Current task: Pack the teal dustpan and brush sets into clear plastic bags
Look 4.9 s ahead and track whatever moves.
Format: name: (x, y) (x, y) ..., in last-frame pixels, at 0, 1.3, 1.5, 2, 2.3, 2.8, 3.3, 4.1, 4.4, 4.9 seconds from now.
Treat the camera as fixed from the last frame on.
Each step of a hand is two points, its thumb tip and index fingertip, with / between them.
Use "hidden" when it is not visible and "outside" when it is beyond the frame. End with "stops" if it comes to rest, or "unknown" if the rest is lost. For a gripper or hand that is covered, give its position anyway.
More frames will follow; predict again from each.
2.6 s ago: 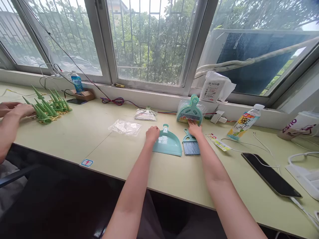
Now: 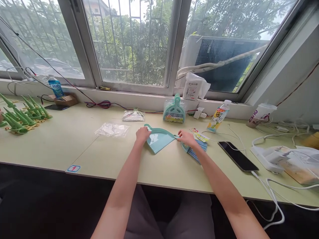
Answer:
teal dustpan: (159, 139) (161, 139) (169, 142) (177, 144) (178, 142) (179, 144) (179, 143) (168, 130) (162, 129) (167, 133)
teal brush with blue bristles: (192, 146) (184, 140) (180, 145) (181, 145) (180, 143) (181, 144) (182, 144) (171, 132) (163, 130) (168, 135)
yellow paper label: (200, 136) (200, 136) (200, 136) (200, 136) (200, 136) (200, 136) (200, 136) (200, 136) (195, 133) (177, 122)
left hand: (149, 133)/(148, 133) (151, 132)/(150, 133) (164, 134)/(162, 138) (164, 138)/(167, 131) (164, 139)/(166, 133) (164, 138)/(167, 139) unknown
right hand: (179, 140)/(179, 137) (182, 133)/(184, 129) (176, 137)/(176, 133) (173, 138)/(173, 131) (174, 139)/(175, 128) (174, 139)/(174, 135) (174, 139)/(174, 137) (191, 132)/(191, 127) (197, 136)/(194, 134) (180, 128)/(174, 124)

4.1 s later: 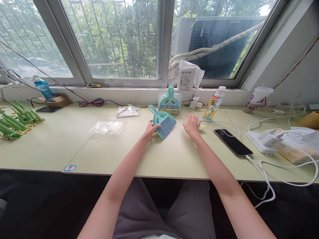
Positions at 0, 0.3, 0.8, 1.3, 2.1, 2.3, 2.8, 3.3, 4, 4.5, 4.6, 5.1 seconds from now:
teal dustpan: (162, 122) (156, 122) (161, 126) (159, 123) (159, 119) (162, 119) (164, 121) (166, 121) (162, 124) (162, 125) (161, 126) (166, 119)
teal brush with blue bristles: (164, 124) (157, 123) (162, 127) (159, 122) (160, 119) (162, 119) (164, 121) (166, 121) (163, 124) (162, 125) (162, 125) (166, 118)
yellow paper label: (201, 127) (189, 124) (161, 114) (155, 129) (157, 125) (160, 126) (163, 127) (165, 126) (162, 129) (163, 129) (162, 129) (163, 125)
clear plastic bag: (106, 127) (106, 127) (106, 127) (106, 127) (106, 127) (106, 127) (106, 127) (135, 114) (134, 115) (135, 117) (134, 117) (157, 108)
left hand: (161, 125)/(156, 120) (153, 122)/(152, 121) (156, 123)/(158, 123) (156, 122)/(157, 120) (156, 123)/(156, 117) (158, 124)/(158, 118) (131, 124)/(128, 117) (141, 123)/(147, 123) (143, 127)/(147, 126) (139, 128)/(143, 124) (140, 128)/(144, 121) (151, 122)/(155, 115)
right hand: (186, 122)/(186, 117) (192, 126)/(189, 124) (173, 119)/(167, 115) (167, 128)/(158, 129) (167, 122)/(168, 120) (165, 126)/(167, 123) (168, 125)/(171, 122) (170, 125)/(173, 122) (168, 127)/(170, 124) (167, 128)/(169, 124) (167, 127)/(168, 124) (170, 124)/(172, 121)

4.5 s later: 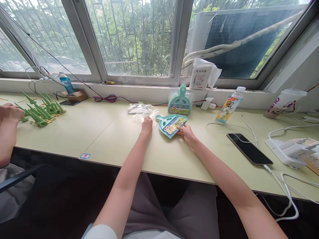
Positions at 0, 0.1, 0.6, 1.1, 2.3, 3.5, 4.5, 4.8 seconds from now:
teal dustpan: (171, 124) (170, 125) (176, 118) (174, 115) (177, 113) (180, 111) (178, 113) (178, 116)
teal brush with blue bristles: (171, 123) (171, 124) (176, 117) (174, 115) (177, 113) (180, 112) (178, 114) (178, 117)
yellow paper label: (175, 126) (175, 126) (179, 121) (177, 120) (180, 119) (182, 118) (180, 120) (179, 123)
clear plastic bag: (145, 114) (144, 114) (168, 106) (168, 103) (174, 105) (176, 104) (175, 106) (176, 109)
left hand: (148, 124)/(152, 121) (149, 125)/(153, 119) (160, 120)/(165, 113) (159, 111)/(164, 111) (173, 123)/(172, 120) (175, 120)/(177, 118) (175, 122)/(173, 119) (175, 124)/(173, 121)
right hand: (176, 127)/(178, 124) (176, 127)/(178, 124) (179, 123)/(182, 120) (179, 121)/(181, 119) (180, 121)/(183, 119) (182, 119)/(187, 117) (181, 120)/(184, 118) (188, 118)/(189, 119)

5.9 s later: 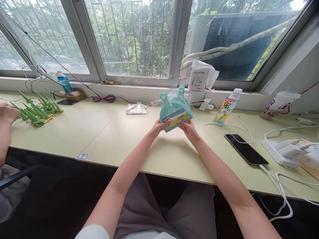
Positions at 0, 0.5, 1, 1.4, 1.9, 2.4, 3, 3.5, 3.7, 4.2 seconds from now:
teal dustpan: (175, 113) (176, 112) (176, 109) (166, 116) (175, 111) (176, 113) (167, 113) (167, 118) (168, 118) (172, 117)
teal brush with blue bristles: (175, 114) (176, 114) (176, 111) (166, 117) (175, 113) (176, 114) (168, 115) (168, 118) (169, 118) (173, 118)
yellow paper label: (177, 120) (178, 120) (178, 117) (169, 122) (176, 119) (177, 119) (169, 119) (168, 122) (170, 121) (174, 123)
clear plastic bag: (174, 108) (176, 110) (175, 108) (168, 114) (176, 111) (176, 113) (167, 116) (168, 118) (169, 119) (173, 118)
left hand: (170, 123)/(169, 119) (166, 115)/(173, 114) (155, 111)/(170, 112) (160, 116)/(169, 115) (161, 112)/(172, 113) (171, 120)/(172, 117) (163, 119)/(162, 116) (161, 120)/(164, 118) (161, 121)/(163, 119) (168, 124)/(170, 123)
right hand: (180, 120)/(182, 118) (181, 120)/(183, 117) (181, 118)/(183, 114) (173, 123)/(174, 119) (180, 120)/(182, 116) (181, 120)/(183, 117) (182, 123)/(180, 122) (180, 123)/(181, 120) (183, 120)/(181, 120) (185, 119)/(184, 116)

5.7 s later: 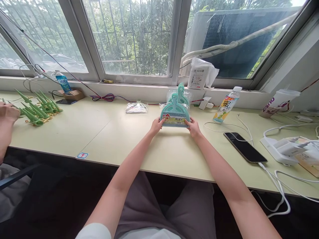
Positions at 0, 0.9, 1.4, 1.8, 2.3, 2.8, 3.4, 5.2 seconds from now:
teal dustpan: (175, 114) (160, 114) (146, 109) (136, 106) stops
teal brush with blue bristles: (175, 115) (160, 116) (146, 110) (136, 107) stops
yellow paper label: (175, 121) (160, 120) (145, 114) (136, 110) (136, 110) (136, 110) (136, 110) hidden
clear plastic bag: (175, 114) (160, 114) (146, 109) (136, 106) stops
teal dustpan: (181, 98) (181, 98) (181, 98) (181, 98) (181, 98) (176, 103) (167, 116) (181, 115)
teal brush with blue bristles: (179, 105) (179, 105) (179, 105) (179, 105) (179, 105) (176, 107) (169, 118) (180, 118)
yellow paper label: (181, 111) (181, 111) (181, 111) (181, 111) (181, 111) (174, 112) (168, 126) (186, 118)
clear plastic bag: (182, 98) (182, 98) (182, 98) (182, 98) (182, 98) (176, 103) (168, 117) hidden
left hand: (165, 119)/(165, 118) (148, 116)/(146, 111) (128, 123)/(123, 120) (128, 122)/(126, 118) (131, 121)/(132, 116) (135, 120)/(138, 117) (161, 117)/(161, 120) unknown
right hand: (184, 119)/(185, 117) (168, 122)/(172, 116) unknown

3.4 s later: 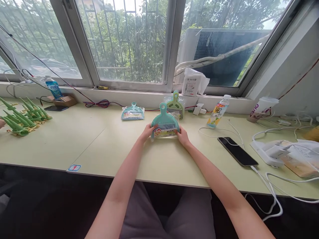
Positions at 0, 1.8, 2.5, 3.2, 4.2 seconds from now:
teal dustpan: (165, 123) (177, 123) (169, 128) (170, 133) (168, 134)
teal brush with blue bristles: (165, 125) (177, 125) (170, 130) (170, 136) (187, 130)
yellow paper label: (165, 133) (185, 126) (176, 131) (206, 130) (206, 130)
clear plastic bag: (165, 124) hidden (129, 127) stops
right hand: (175, 131)/(174, 128) (182, 126)/(185, 123) (177, 128)/(177, 127) (188, 123)/(182, 127) (188, 120)/(181, 125)

